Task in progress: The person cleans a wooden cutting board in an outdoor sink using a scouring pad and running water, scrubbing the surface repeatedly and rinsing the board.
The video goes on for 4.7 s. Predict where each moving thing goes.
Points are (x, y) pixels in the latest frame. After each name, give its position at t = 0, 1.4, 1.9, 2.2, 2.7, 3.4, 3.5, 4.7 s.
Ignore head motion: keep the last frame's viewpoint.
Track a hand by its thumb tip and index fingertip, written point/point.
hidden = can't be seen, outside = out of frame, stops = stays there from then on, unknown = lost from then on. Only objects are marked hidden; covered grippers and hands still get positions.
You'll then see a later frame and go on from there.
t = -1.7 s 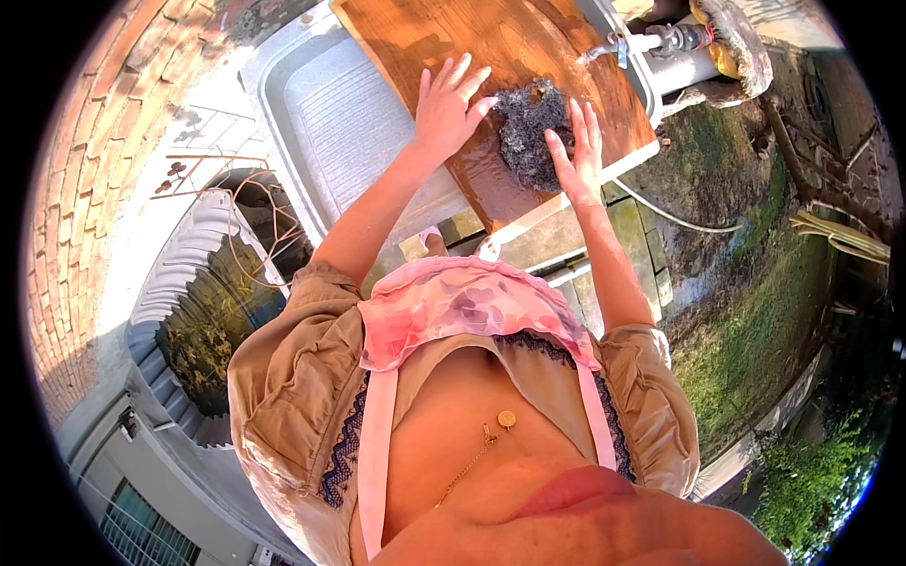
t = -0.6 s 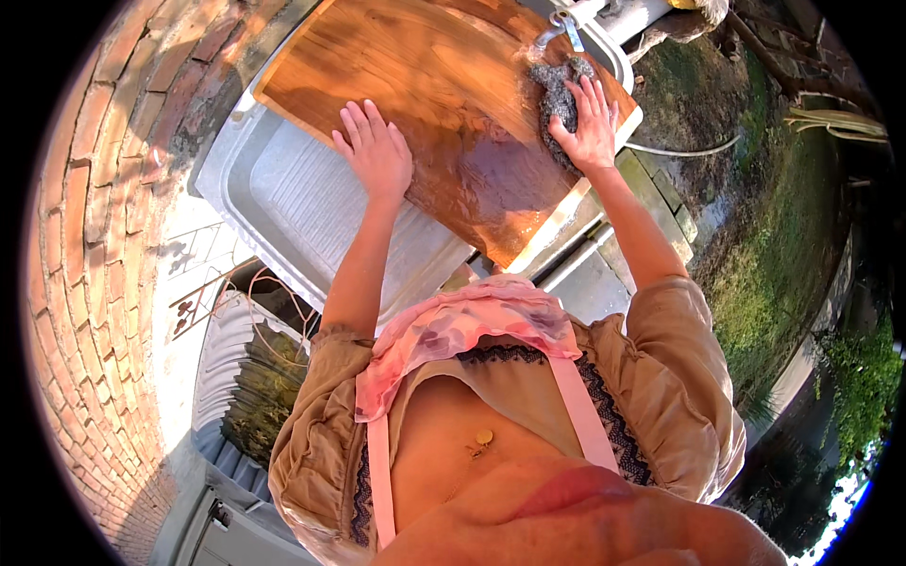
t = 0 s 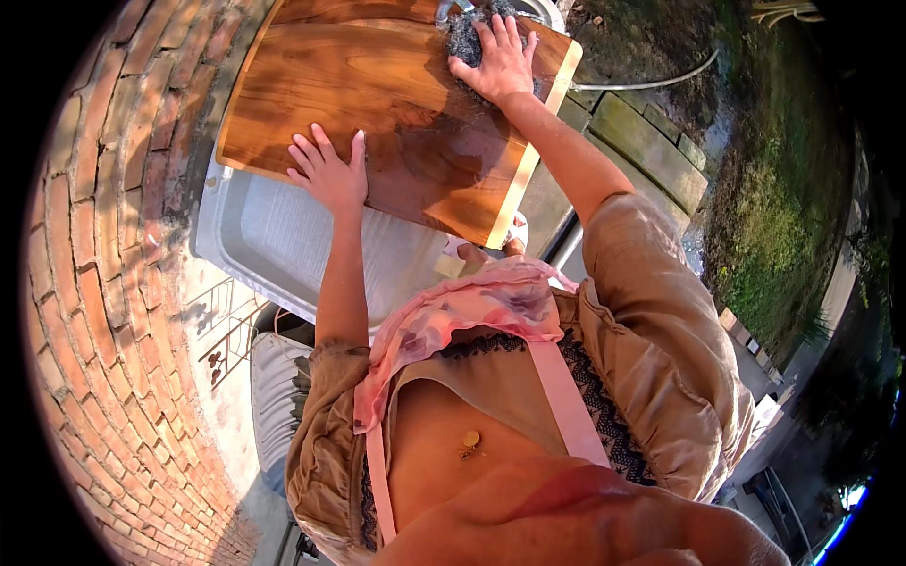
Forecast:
gray steel wool scouring pad: (474, 42) (439, 56) (401, 42) (329, 114) (297, 121) (271, 106) (260, 119) (384, 109)
left hand: (357, 139)/(310, 131) (353, 138)/(311, 132) (369, 151)/(311, 130) (361, 160)/(304, 145) (360, 158)/(315, 148) (374, 196)/(366, 181) (371, 199)/(364, 185) (335, 142)/(309, 124)
right hand: (448, 70)/(469, 29) (417, 57)/(453, 20) (383, 40)/(410, 2) (335, 119)/(321, 82) (310, 124)/(284, 103) (268, 114)/(246, 109) (263, 131)/(241, 127) (381, 148)/(369, 112)

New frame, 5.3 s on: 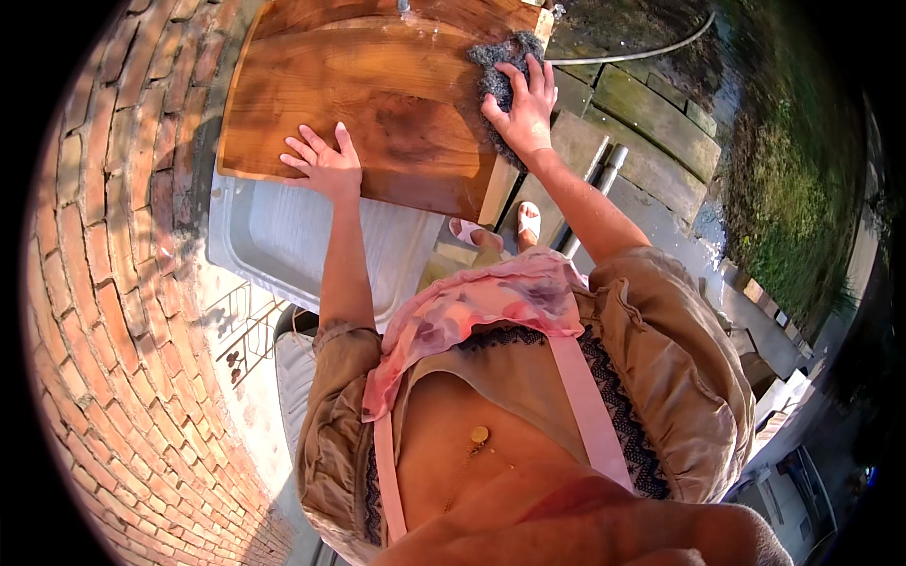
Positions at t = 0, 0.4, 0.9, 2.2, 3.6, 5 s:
gray steel wool scouring pad: (504, 88) (526, 63) (581, 159) (620, 187) (626, 193) (626, 193)
left hand: (345, 126)/(300, 128) (364, 119)/(306, 119) (526, 151)/(510, 106) (422, 37)/(389, 20) (560, 119)/(569, 76) (485, 189)/(469, 133)
right hand: (487, 101)/(500, 69) (509, 59)/(534, 34) (571, 170)/(585, 138) (622, 185)/(636, 158) (623, 198)/(638, 173) (621, 197)/(636, 175)

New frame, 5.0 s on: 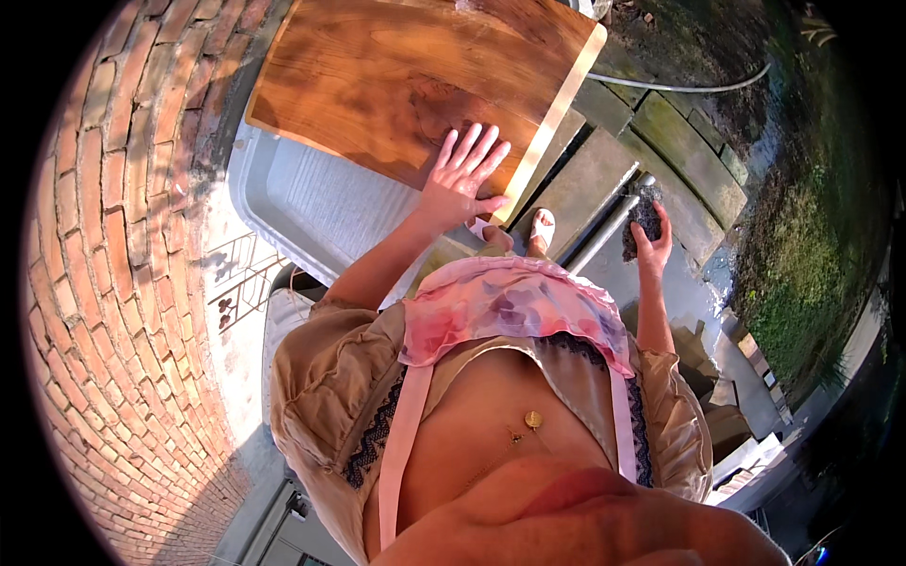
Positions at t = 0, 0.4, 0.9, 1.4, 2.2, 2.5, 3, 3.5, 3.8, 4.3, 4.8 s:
gray steel wool scouring pad: (641, 222) (658, 247) (657, 235) (512, 64) outside (458, 47) (398, 90) (375, 87) stops
left hand: (503, 190)/(497, 133) (434, 6)/outside (543, 168)/(566, 121) (362, 134)/(338, 108) (493, 51)/(473, 20) (456, 116)/(444, 85) (417, 125)/(391, 96) (454, 118)/(432, 82) (451, 122)/(434, 89) (479, 73)/(466, 46) (471, 49)/(445, 22)
right hand: (636, 225)/(656, 206) (649, 249)/(670, 232) (649, 233)/(668, 213) (527, 68)/(558, 26) (648, 262)/(653, 248) (644, 235)/(647, 218) (543, 83)/(537, 56) (422, 14)/outside (417, 30)/(405, 5) (462, 19)/outside (444, 104)/(422, 99)

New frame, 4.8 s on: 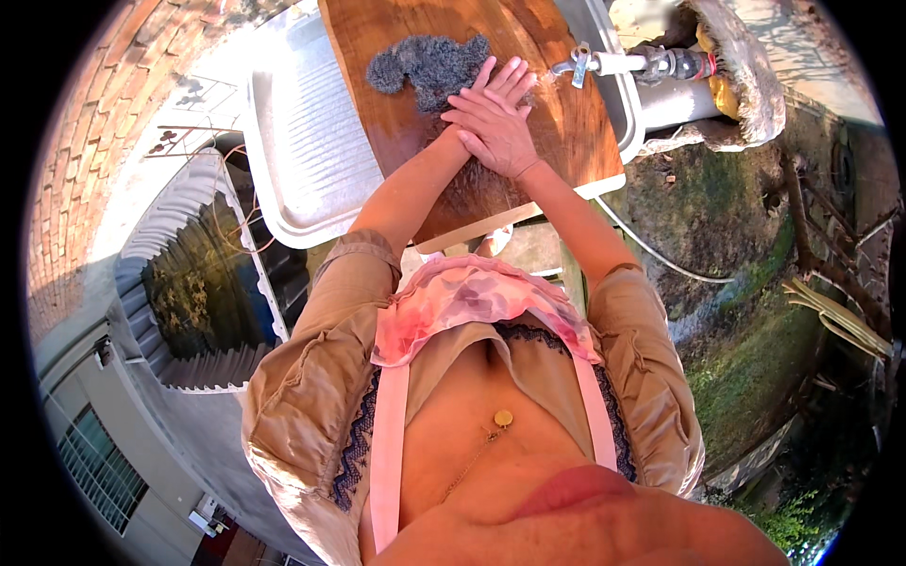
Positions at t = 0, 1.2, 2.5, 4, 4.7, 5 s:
left hand: (523, 106)/(528, 70) (497, 138)/(503, 133) (540, 215)/(555, 224) (525, 231)/(526, 215) (579, 236)/(581, 239) (559, 234)/(569, 220)
right hand: (464, 132)/(452, 113) (477, 143)/(462, 111) (592, 208)/(586, 197) (566, 206)/(555, 199) (517, 268)/(511, 237) (552, 195)/(550, 172)

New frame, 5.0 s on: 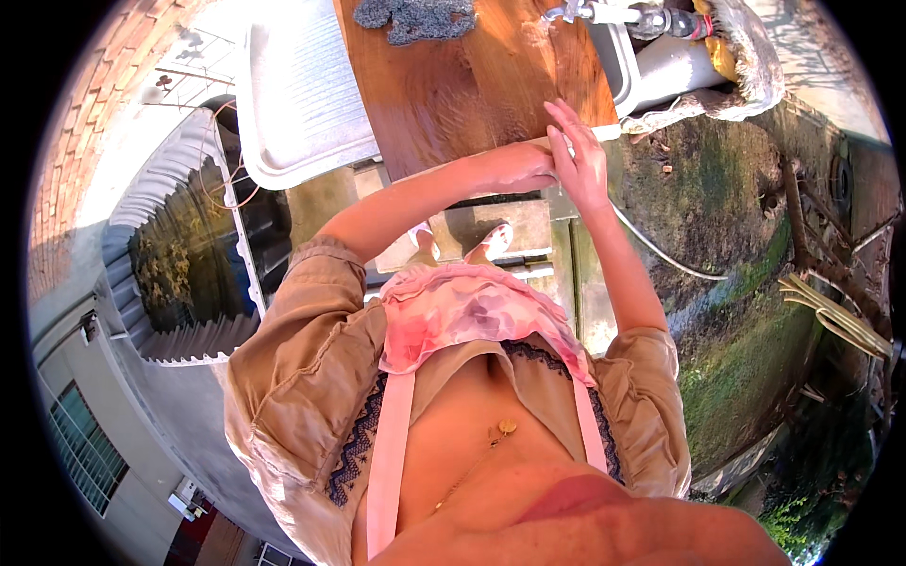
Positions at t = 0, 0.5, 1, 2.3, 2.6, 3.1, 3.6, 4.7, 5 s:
gray steel wool scouring pad: (416, 16) (439, 30) (471, 81) (466, 36) (453, 41) (417, 32) outside (362, 20) outside
wooden cutting board: (474, 68) (474, 68) (474, 68) (474, 68) (474, 68) (474, 68) (471, 27) (481, 11) (492, 16)
left hand: (551, 184)/(562, 171) (422, 100)/(404, 60) (435, 68)/(416, 34) (420, 63)/(411, 33) (396, 60)/(384, 34) (379, 61)/(357, 40) (391, 74)/(384, 53) (409, 80)/(412, 74) (416, 83)/(415, 80)
right hand: (544, 134)/(542, 109) (451, 74)/(455, 46) (456, 120)/(454, 81) (459, 43)/(458, 18) (443, 57)/(437, 24) (411, 39)/(406, 18) (365, 7)/outside (363, 20)/(356, 12) outside

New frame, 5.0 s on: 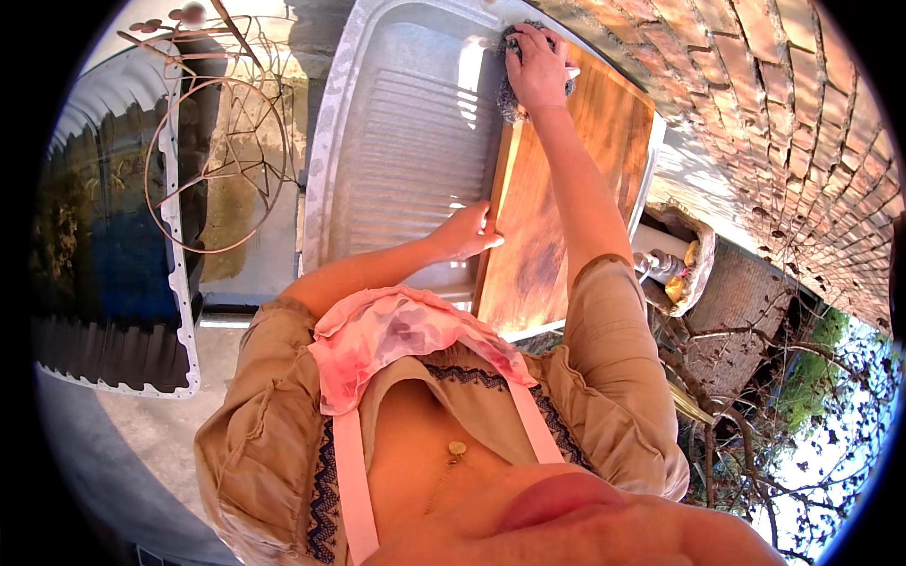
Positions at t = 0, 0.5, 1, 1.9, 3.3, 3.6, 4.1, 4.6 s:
gray steel wool scouring pad: (520, 74) (518, 78) (595, 200) (582, 269) (517, 306) (576, 288) (504, 313) (569, 286)
wooden cutting board: (563, 181) (566, 184) (538, 192) (541, 203) stops
left hand: (498, 239)/(488, 221) (499, 240)/(487, 234) (490, 236)/(487, 222) (528, 193)/(555, 155) (529, 206)/(552, 168) (526, 212)/(546, 178) unknown
right hand: (503, 63)/(504, 47) (501, 72)/(503, 56) (597, 180)/(618, 177) (582, 251)/(596, 245) (506, 302)/(531, 303) (577, 281)/(592, 284) (489, 303)/(518, 308) (580, 281)/(593, 285)

